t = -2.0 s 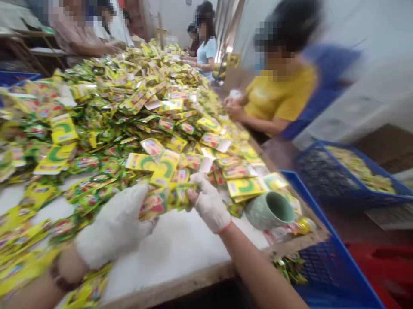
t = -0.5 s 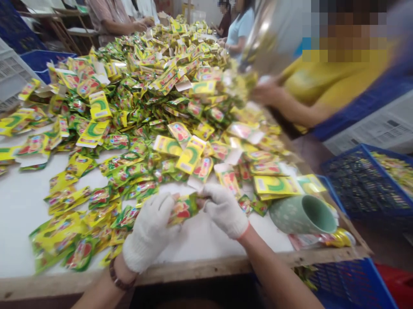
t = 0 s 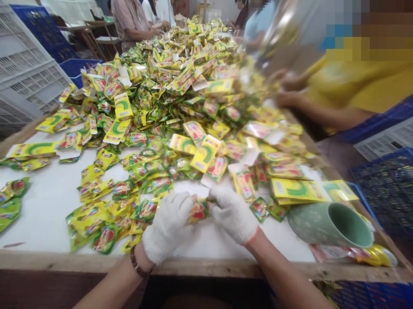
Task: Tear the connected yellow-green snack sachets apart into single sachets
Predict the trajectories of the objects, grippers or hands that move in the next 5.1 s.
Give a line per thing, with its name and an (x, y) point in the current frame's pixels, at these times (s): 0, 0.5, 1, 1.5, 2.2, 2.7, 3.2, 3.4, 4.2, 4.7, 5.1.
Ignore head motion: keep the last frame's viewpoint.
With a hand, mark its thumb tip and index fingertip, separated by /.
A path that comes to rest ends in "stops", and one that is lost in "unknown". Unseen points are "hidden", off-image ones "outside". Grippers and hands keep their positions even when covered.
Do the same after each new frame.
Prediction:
small yellow-green watermelon snack box: (196, 210) (196, 207) (209, 224) (205, 239) stops
bunch of yellow-green sachets: hidden hidden hidden (163, 208) (171, 211) (219, 168) (224, 169) (212, 176) (203, 194) (199, 194) (199, 195)
small yellow-green watermelon snack box: (205, 154) (205, 154) (205, 154) (205, 154) (205, 154) (202, 155) (183, 189) (185, 191) (190, 199) stops
left hand: (190, 214)/(195, 199) (190, 213)/(194, 194) (210, 233)/(202, 215) (160, 214)/(159, 218) (162, 206)/(169, 205) (199, 167)/(193, 161) (177, 185)/(179, 180) (178, 196)/(178, 179) (197, 208)/(184, 191) (191, 202)/(180, 189) (192, 202)/(185, 188)
right hand: (212, 202)/(209, 205) (207, 201)/(203, 200) (213, 211)/(216, 223) (167, 206)/(170, 203) (174, 210)/(173, 208) (214, 168)/(214, 161) (221, 162)/(221, 160) (209, 171)/(210, 169) (199, 186)/(197, 191) (202, 190)/(204, 193) (200, 192)/(203, 197)

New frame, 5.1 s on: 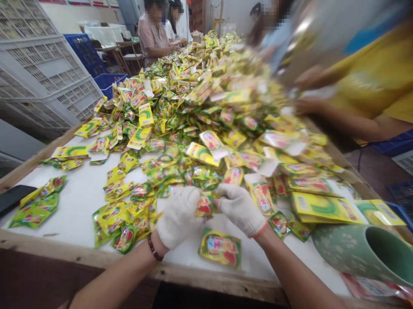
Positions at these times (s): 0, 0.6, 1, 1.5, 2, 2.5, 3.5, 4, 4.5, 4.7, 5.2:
small yellow-green watermelon snack box: (203, 204) (200, 203) (200, 205) (194, 215) (186, 204) (197, 218) (193, 195) (182, 232) (185, 246) (185, 246) (187, 253)
left hand: (208, 210)/(201, 194) (206, 209)/(195, 195) (203, 208)/(201, 192) (202, 212)/(196, 203) (187, 205)/(179, 193) (202, 214)/(198, 208) (199, 206)/(197, 195) (179, 226)/(178, 213) (179, 225)/(180, 229) (179, 221)/(180, 226) (183, 237)/(187, 241)
right hand: (216, 200)/(219, 205) (208, 202)/(203, 204) (205, 210)/(207, 212) (224, 182)/(223, 189) (221, 186)/(225, 192) (221, 194)/(230, 200) (221, 181)/(225, 182) (190, 224)/(186, 215) (191, 222)/(189, 229) (190, 219)/(191, 229) (199, 239)/(200, 246)

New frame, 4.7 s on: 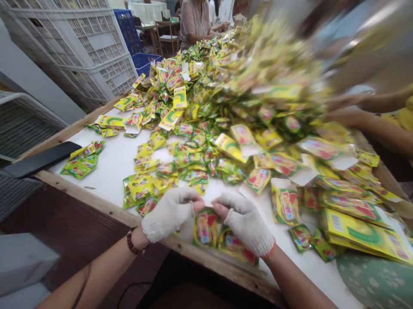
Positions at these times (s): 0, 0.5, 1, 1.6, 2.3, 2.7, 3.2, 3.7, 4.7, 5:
small yellow-green watermelon snack box: (206, 227) (207, 234) (199, 201) (220, 195) (217, 222) (217, 216) (221, 212) (220, 209) (218, 212) (242, 248)
left hand: (204, 204)/(202, 209) (206, 219)/(209, 223) (201, 189)/(208, 181) (220, 191)/(214, 181) (218, 210)/(214, 200) (229, 218)/(231, 206) (232, 227)/(227, 224) (234, 219)/(226, 219) (230, 210)/(220, 203) (246, 241)/(236, 237)
right hand: (215, 204)/(214, 214) (221, 225)/(219, 232) (247, 253)/(246, 245) (242, 186)/(248, 183) (228, 202)/(229, 197) (232, 203)/(222, 195) (228, 202)/(224, 199) (232, 199)/(228, 204) (236, 199)/(231, 198) (248, 183)/(248, 194)

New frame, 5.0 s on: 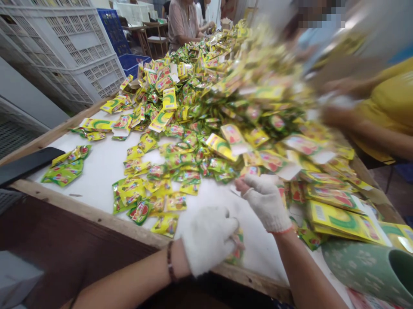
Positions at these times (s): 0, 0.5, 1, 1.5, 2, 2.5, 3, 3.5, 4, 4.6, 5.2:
bunch of yellow-green sachets: hidden (213, 170) (222, 190) (207, 195) (220, 192) (252, 173) (242, 181) (232, 192) (229, 195) hidden hidden
small yellow-green watermelon snack box: (232, 134) (232, 134) (232, 134) (232, 134) (232, 134) (235, 132) (217, 177) (206, 191) (215, 197) (221, 191) (220, 199)
small yellow-green watermelon snack box: (221, 147) (221, 147) (221, 147) (221, 147) (221, 147) (232, 146) (211, 145) stops
left hand: (238, 237)/(229, 234) (193, 182)/(192, 183) (183, 185)/(179, 187) (193, 190)/(189, 195) (221, 190)/(215, 184) (226, 152)/(229, 135) (217, 185)/(188, 138) (199, 196)/(204, 179) (207, 202)/(213, 186) (216, 198)/(219, 174) (219, 192)/(216, 182)
right hand: (238, 181)/(239, 192) (213, 165)/(213, 162) (223, 189)/(220, 184) (217, 197)/(215, 193) (222, 188)/(223, 180) (253, 167)/(247, 162) (241, 175)/(237, 177) (233, 184)/(232, 186) (231, 191)/(230, 195) (230, 204)/(227, 207) (228, 186)/(226, 187)

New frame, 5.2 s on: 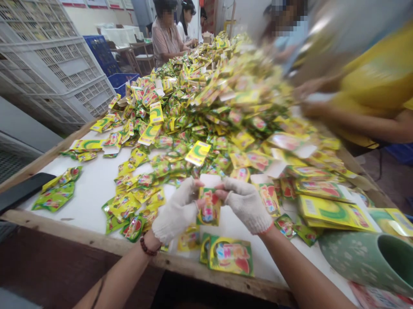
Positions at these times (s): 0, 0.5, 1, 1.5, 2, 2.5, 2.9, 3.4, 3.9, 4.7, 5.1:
small yellow-green watermelon snack box: (208, 206) (209, 205) (210, 202) (208, 202) (208, 204) (209, 204) (208, 202) (207, 204) (203, 197) (204, 198) (210, 206)
left hand: (207, 199)/(204, 189) (221, 221)/(219, 212) (222, 221)/(213, 217) (215, 220)/(209, 215) (212, 218)/(210, 215) (215, 219)/(212, 215) (213, 216)/(210, 214) (208, 211)/(211, 213) (217, 210)/(210, 208) (217, 207)/(212, 209) (221, 220)/(218, 216)
right hand: (215, 192)/(215, 192) (215, 192)/(216, 169) (215, 186)/(208, 183) (217, 192)/(208, 186) (218, 192)/(211, 192) (218, 192)/(212, 193) (218, 193)/(210, 193) (226, 197)/(217, 202) (218, 196)/(207, 190) (216, 193)/(210, 182) (219, 195)/(213, 191)

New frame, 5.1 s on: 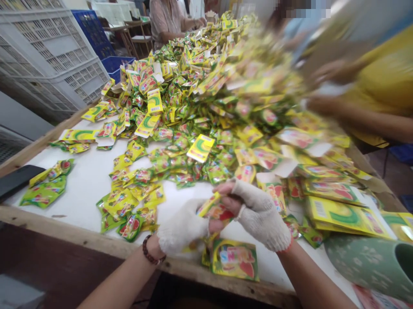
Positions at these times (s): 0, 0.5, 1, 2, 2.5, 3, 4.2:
small yellow-green watermelon snack box: (215, 209) (211, 204) (227, 202) (233, 227) stops
bunch of yellow-green sachets: hidden hidden hidden (239, 177) (222, 183) (251, 177) (230, 196)
small yellow-green watermelon snack box: (201, 148) (201, 148) (201, 148) (201, 148) (201, 148) (216, 149) (205, 199)
left hand: (226, 225)/(222, 218) (222, 208)/(221, 205) (203, 193)/(194, 192) (217, 175)/(216, 176) (217, 184)/(208, 181) (221, 160)/(212, 142) (202, 205)/(206, 190)
right hand: (225, 197)/(218, 192) (221, 196)/(210, 187) (237, 193)/(236, 197) (240, 176)/(242, 174) (223, 184)/(232, 187) (244, 173)/(240, 168) (227, 196)/(224, 196)

